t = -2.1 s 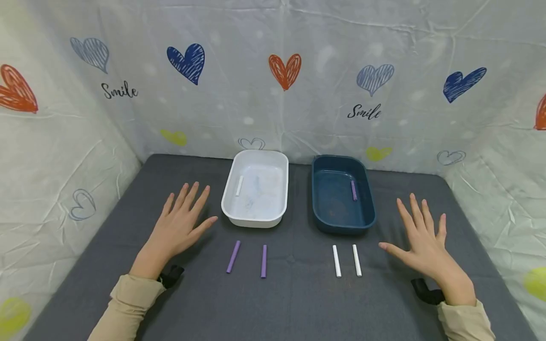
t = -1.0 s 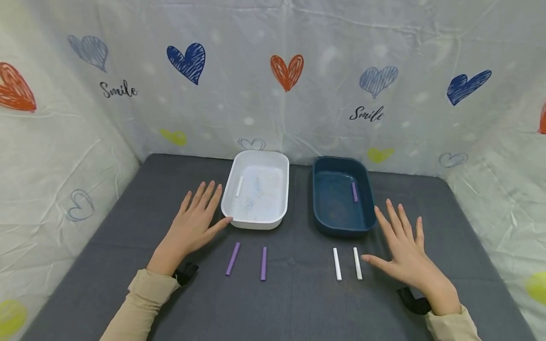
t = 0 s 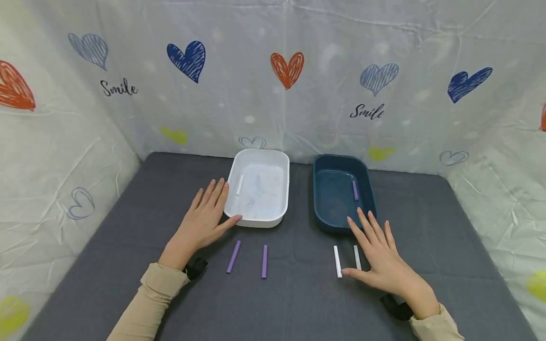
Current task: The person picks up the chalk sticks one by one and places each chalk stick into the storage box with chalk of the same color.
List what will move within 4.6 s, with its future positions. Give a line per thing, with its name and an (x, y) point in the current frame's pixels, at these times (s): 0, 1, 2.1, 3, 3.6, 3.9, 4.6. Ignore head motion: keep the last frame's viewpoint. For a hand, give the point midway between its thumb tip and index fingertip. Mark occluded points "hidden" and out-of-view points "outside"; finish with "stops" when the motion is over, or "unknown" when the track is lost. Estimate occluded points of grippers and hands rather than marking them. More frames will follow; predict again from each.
white chalk stick: (337, 261) (337, 261) (337, 262) (333, 256) (329, 251) (324, 245) (312, 242)
right hand: (326, 242) (316, 257) (318, 257) (314, 251) (310, 245) (305, 242) (294, 237)

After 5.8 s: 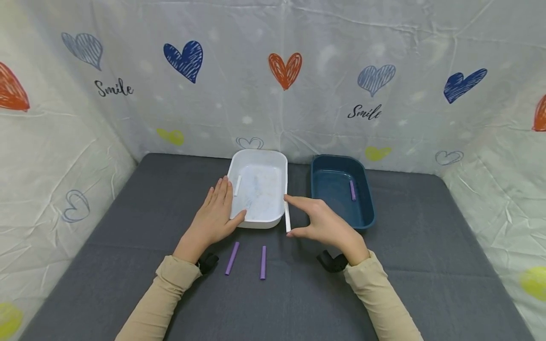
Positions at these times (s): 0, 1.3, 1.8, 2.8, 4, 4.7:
white chalk stick: (287, 216) (265, 193) (254, 186) (258, 183) (256, 186) (254, 187)
right hand: (269, 213) (249, 189) (239, 182) (242, 181) (239, 186) (238, 187)

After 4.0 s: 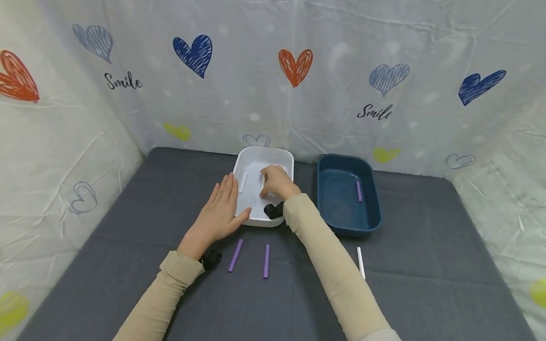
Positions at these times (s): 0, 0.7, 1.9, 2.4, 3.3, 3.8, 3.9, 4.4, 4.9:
right hand: (245, 183) (243, 184) (245, 173) (255, 173) (271, 187) (292, 199) (295, 202) (321, 216) (345, 235)

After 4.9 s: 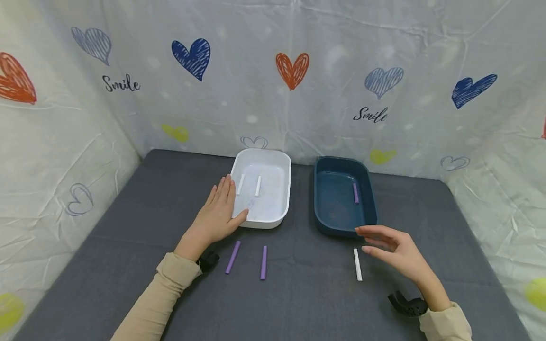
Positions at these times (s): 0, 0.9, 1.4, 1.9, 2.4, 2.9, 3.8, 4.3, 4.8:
white chalk stick: (357, 264) (357, 264) (357, 264) (357, 264) (358, 264) (359, 259) (349, 259) (342, 259) (334, 260)
right hand: (342, 236) (337, 257) (337, 256) (337, 260) (337, 260) (337, 258) (328, 259) (320, 262) (312, 262)

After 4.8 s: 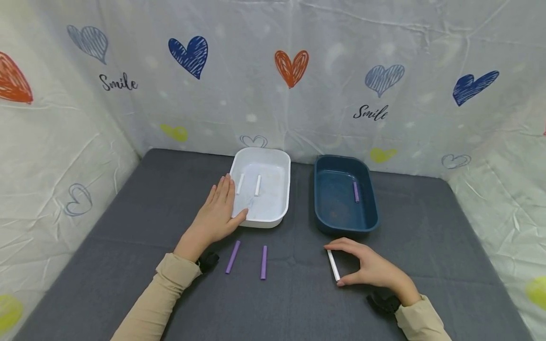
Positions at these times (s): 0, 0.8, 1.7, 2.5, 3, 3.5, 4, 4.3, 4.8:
white chalk stick: (334, 265) (321, 263) (310, 252) (299, 227) (288, 214) (278, 205) (276, 200) (277, 197) (274, 196)
right hand: (312, 261) (301, 259) (292, 249) (279, 225) (270, 211) (261, 203) (260, 199) (259, 195) (257, 193)

